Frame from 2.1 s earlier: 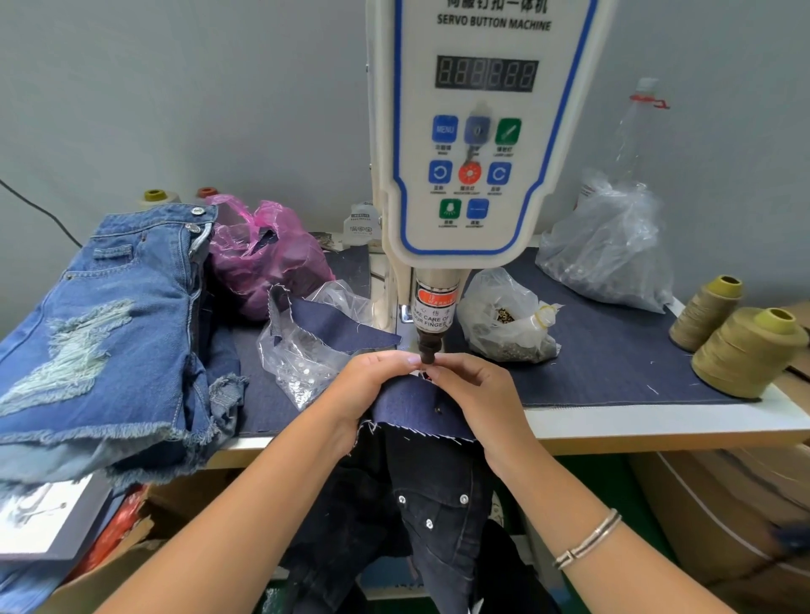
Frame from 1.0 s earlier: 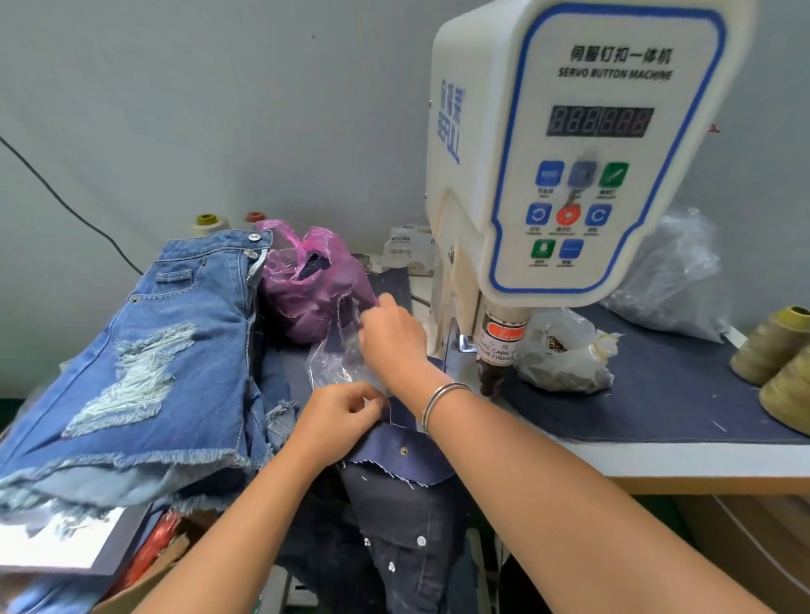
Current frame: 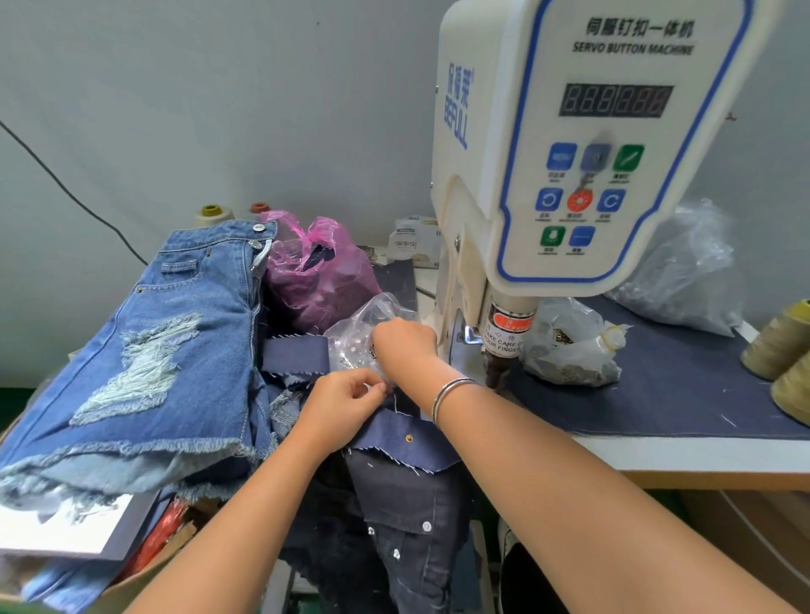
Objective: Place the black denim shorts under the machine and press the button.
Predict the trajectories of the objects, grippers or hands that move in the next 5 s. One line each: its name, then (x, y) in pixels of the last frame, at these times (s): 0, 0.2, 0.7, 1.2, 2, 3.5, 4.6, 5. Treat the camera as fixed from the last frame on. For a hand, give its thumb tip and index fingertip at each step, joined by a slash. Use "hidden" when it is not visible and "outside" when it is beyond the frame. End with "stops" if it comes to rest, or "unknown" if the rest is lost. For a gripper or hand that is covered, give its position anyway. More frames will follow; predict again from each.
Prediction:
black denim shorts: (386, 519) (386, 519) (386, 519) (382, 517) (390, 522) (420, 540) (479, 531) (486, 519)
navy fabric strip with rivets: (402, 439) (403, 440) (401, 438) (402, 438) (403, 438) (434, 460) (478, 423) (508, 404)
left hand: (382, 386)/(391, 394) (382, 386)/(393, 393) (382, 387)/(388, 398) (381, 387)/(390, 396) (382, 386)/(390, 395) (440, 401)/(447, 410) (436, 433)/(442, 436) (452, 410)/(455, 406)
right hand: (395, 345)/(382, 339) (388, 338)/(378, 338) (387, 341)/(375, 339) (388, 346)/(377, 340) (431, 389)/(424, 393) (451, 469)/(438, 407) (541, 393)/(535, 403) (566, 386)/(542, 390)

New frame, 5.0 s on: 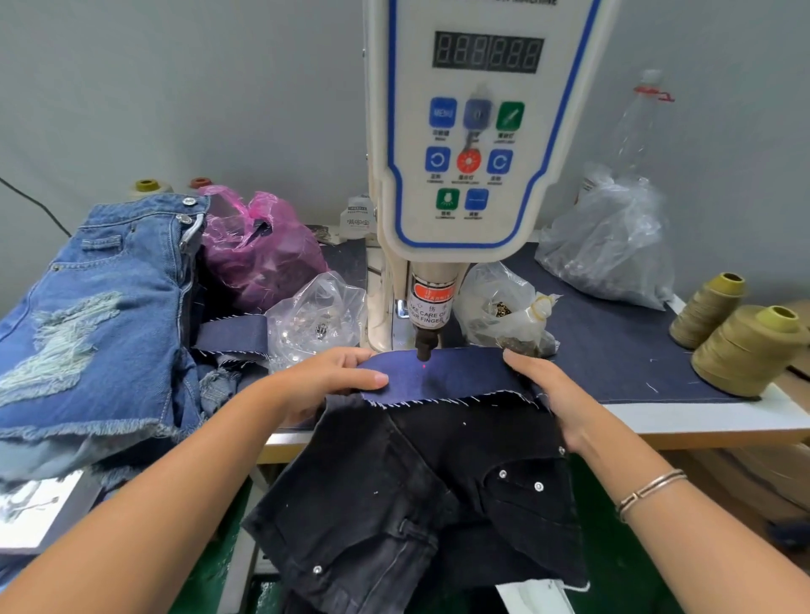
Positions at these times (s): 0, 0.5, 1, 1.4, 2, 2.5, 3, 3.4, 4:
black denim shorts: (418, 487) (425, 472) (429, 475) stops
navy fabric strip with rivets: (443, 377) (456, 371) (464, 374) stops
left hand: (386, 384)/(394, 382) (397, 379)/(409, 372) (402, 379)/(415, 366) (402, 378)/(410, 361) (397, 380)/(390, 362) (396, 379)/(383, 363) (393, 382)/(384, 364) (391, 379)/(385, 365) (393, 378)/(392, 363)
right hand: (498, 358)/(476, 363) (511, 369)/(496, 359) (516, 371)/(510, 360) (519, 372)/(525, 373) (515, 372)/(515, 367) stops

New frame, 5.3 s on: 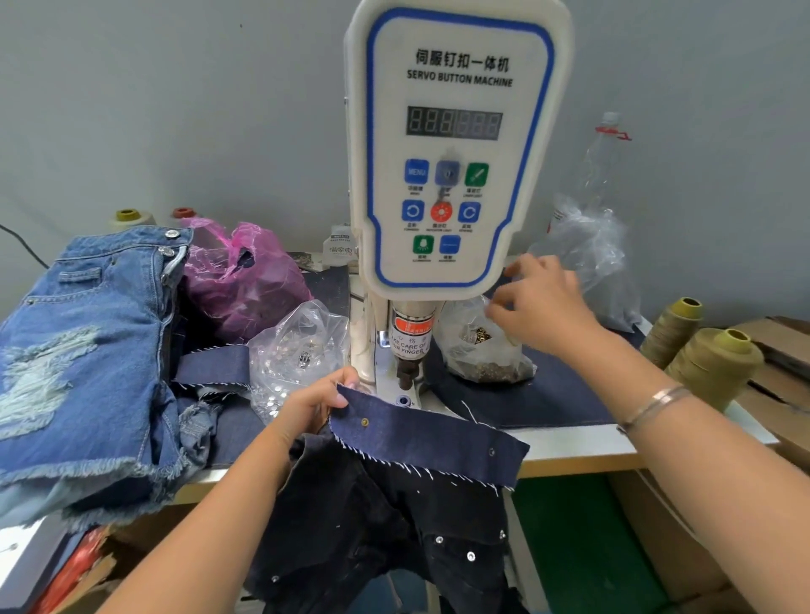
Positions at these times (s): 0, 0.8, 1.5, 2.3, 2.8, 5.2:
black denim shorts: (386, 519) (383, 512) (387, 528) (376, 526) (373, 521) (349, 518)
navy fabric strip with rivets: (428, 439) (428, 438) (417, 443) (395, 455) (401, 456) (350, 400)
right hand: (484, 299)/(486, 310) (478, 331)/(479, 323) (422, 386)/(414, 400) (401, 392)/(388, 397) (392, 397)/(392, 394) (314, 432)/(313, 434)

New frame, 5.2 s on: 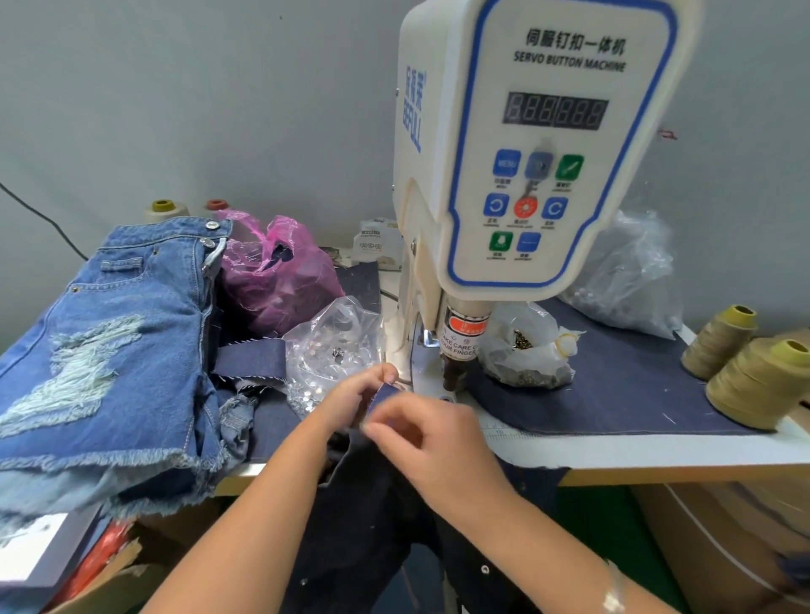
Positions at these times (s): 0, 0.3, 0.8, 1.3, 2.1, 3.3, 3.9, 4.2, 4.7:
black denim shorts: (386, 519) (412, 526) (412, 526) (413, 525) (391, 542) (420, 549) (429, 517) (411, 524) (410, 521)
navy fabric strip with rivets: (386, 399) (450, 450) (448, 450) (447, 449) (493, 488) (565, 568) (544, 531) (525, 530) (521, 536)
frayed navy fabric strip: (249, 358) (249, 358) (249, 358) (249, 358) (249, 358) (249, 358) (250, 353) (265, 339) (291, 388)
left hand: (386, 392)/(386, 384) (383, 396)/(385, 386) (376, 395)/(383, 388) (382, 395)/(384, 386) (396, 391)/(411, 394) (468, 451)/(476, 457) (289, 350)/(265, 348) (301, 301)/(282, 311) (240, 361)/(273, 348)
right hand: (362, 431)/(361, 434) (462, 401)/(463, 408) (443, 393)/(446, 396) (444, 400)/(436, 392) (462, 448)/(446, 443) (486, 469)/(446, 471) (465, 420)/(491, 436) (452, 426)/(478, 446) (443, 422)/(467, 437)

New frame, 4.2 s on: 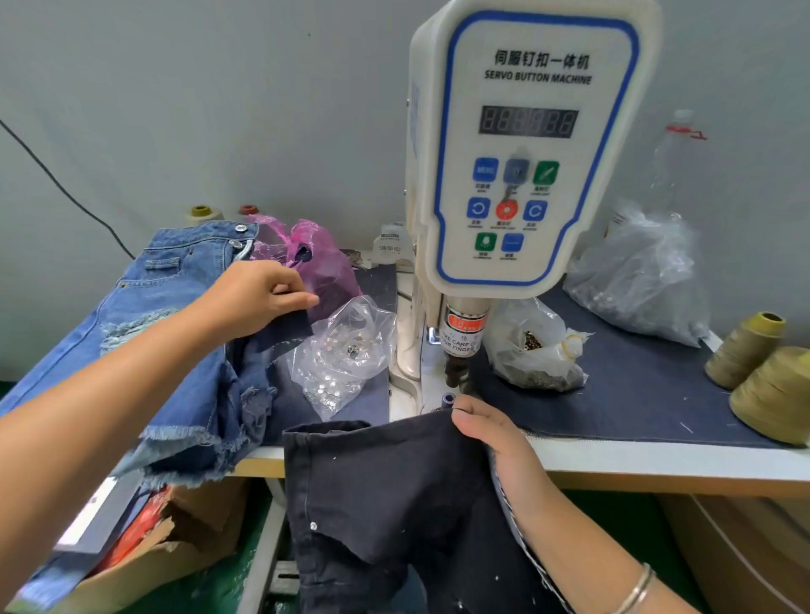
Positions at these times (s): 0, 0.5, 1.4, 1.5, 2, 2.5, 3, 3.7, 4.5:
black denim shorts: (405, 506) (405, 504) (408, 520) (412, 520) (427, 518) (442, 518) (454, 523) (469, 511) (475, 519)
navy fabric strip with rivets: (513, 519) (509, 526) (508, 517) (510, 516) (523, 510) (551, 504) (574, 503) (581, 477) (585, 474)
frayed navy fabric strip: (281, 332) (307, 380) (328, 448) (355, 485) (398, 447) (419, 441) (444, 422) (453, 419) (447, 425)
left hand: (317, 298)/(299, 307) (261, 353)/(293, 343) (414, 410)/(430, 412) (428, 451)/(431, 451) (432, 424)/(389, 419) (440, 430)/(410, 428) (419, 429)/(380, 426) (395, 423)/(382, 413) (398, 418)/(387, 428)
right hand: (448, 418)/(472, 438) (441, 414)/(463, 429) (438, 409)/(422, 412) unknown

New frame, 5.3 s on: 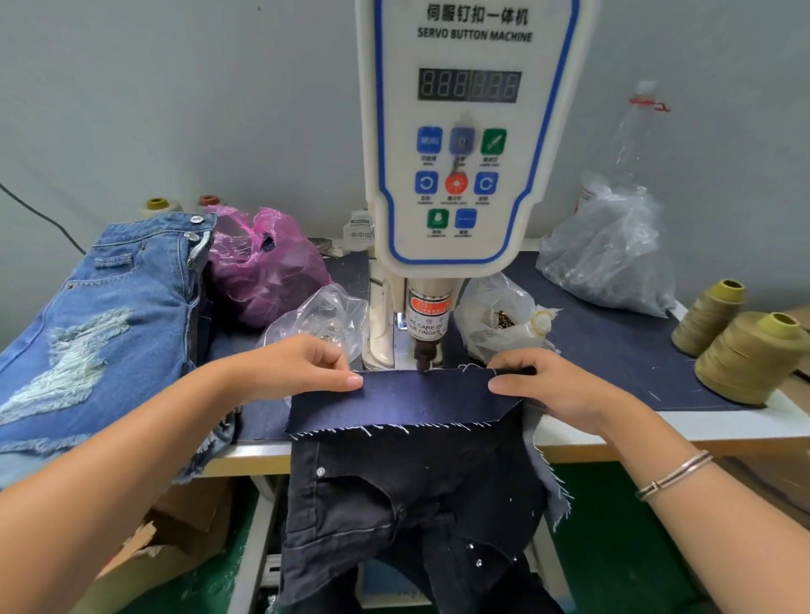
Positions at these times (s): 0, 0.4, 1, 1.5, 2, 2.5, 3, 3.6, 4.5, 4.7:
black denim shorts: (411, 500) (401, 506) (392, 485) (389, 491) (406, 486) (394, 490) stops
navy fabric strip with rivets: (544, 475) (529, 487) (530, 471) (510, 472) (507, 458) (508, 460) (501, 453) stops
frayed navy fabric strip: (405, 400) (397, 415) (371, 382) (367, 391) (427, 384) (394, 393) stops
left hand: (367, 382)/(331, 389) (348, 397)/(314, 400) (328, 372)/(318, 383) (321, 384)/(308, 396) (412, 359)/(391, 377) (390, 371)/(389, 383) (394, 395)/(386, 402) (394, 393)/(385, 400) (394, 395)/(391, 399) (394, 378)/(381, 400)
right hand: (483, 386)/(477, 388) (475, 404)/(466, 415) (451, 368)/(445, 374) (446, 373)/(437, 362) (444, 371)/(443, 357) (449, 368)/(449, 350) (441, 370)/(444, 354) (443, 373)/(446, 358) stops

